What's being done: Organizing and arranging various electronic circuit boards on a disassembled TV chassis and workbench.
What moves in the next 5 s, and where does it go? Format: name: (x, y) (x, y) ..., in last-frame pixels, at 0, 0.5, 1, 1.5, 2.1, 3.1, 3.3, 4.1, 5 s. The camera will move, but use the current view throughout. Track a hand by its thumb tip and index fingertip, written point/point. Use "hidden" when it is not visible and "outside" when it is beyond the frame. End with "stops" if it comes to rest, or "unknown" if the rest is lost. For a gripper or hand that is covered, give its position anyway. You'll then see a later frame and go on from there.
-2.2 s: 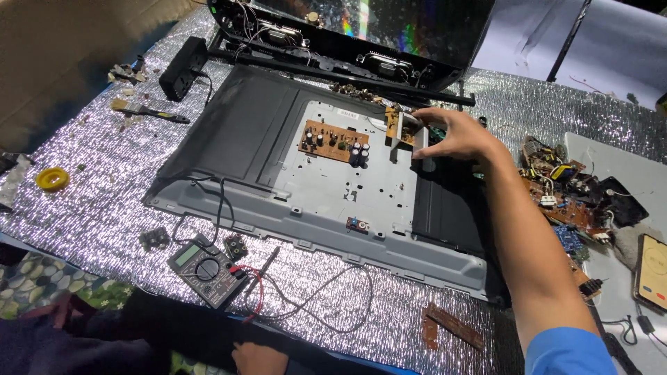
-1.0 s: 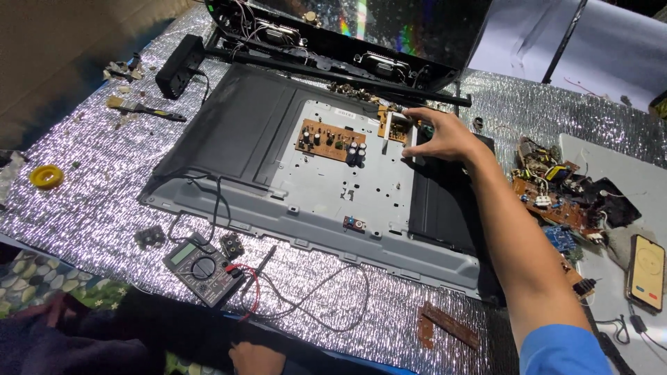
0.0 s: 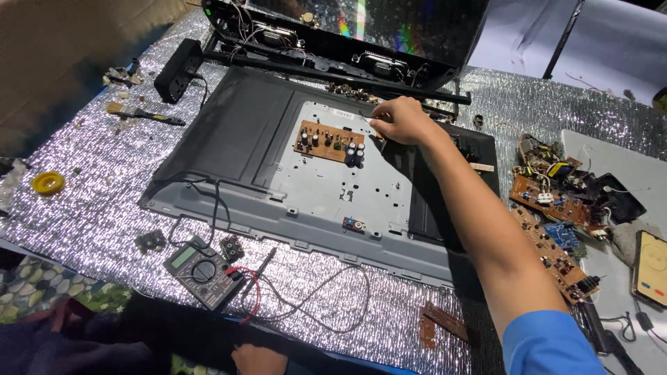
left hand: (276, 346)/(272, 355) (279, 345)/(269, 347) (274, 351)/(266, 352) (255, 333)/(255, 343) (358, 172)/(333, 169) (349, 159)/(342, 147) (349, 156)/(344, 143) (360, 145)/(347, 141) (367, 150)/(358, 151)
right hand: (372, 122)/(372, 115) (380, 132)/(380, 130) (378, 137)/(382, 134) (376, 137)/(381, 136) (381, 139)/(384, 135) (377, 139)/(381, 135) (376, 139)/(380, 135) stops

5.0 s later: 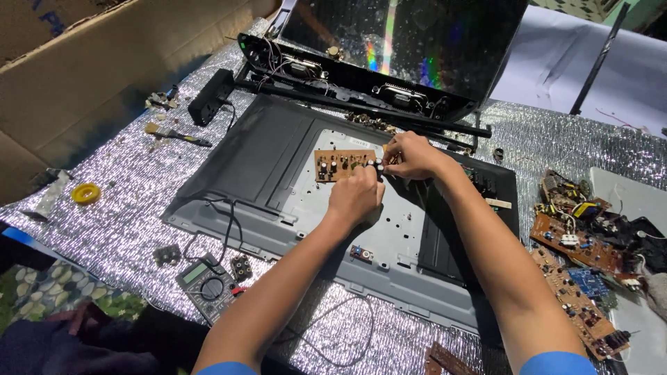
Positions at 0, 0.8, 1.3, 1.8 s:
left hand: (376, 181)/(367, 182) (316, 180)/(301, 164) (304, 282)/(283, 246) (221, 366)/outside
right hand: (385, 172)/(386, 165) (374, 185)/(371, 168) (371, 190)/(369, 172) (367, 192)/(367, 172)

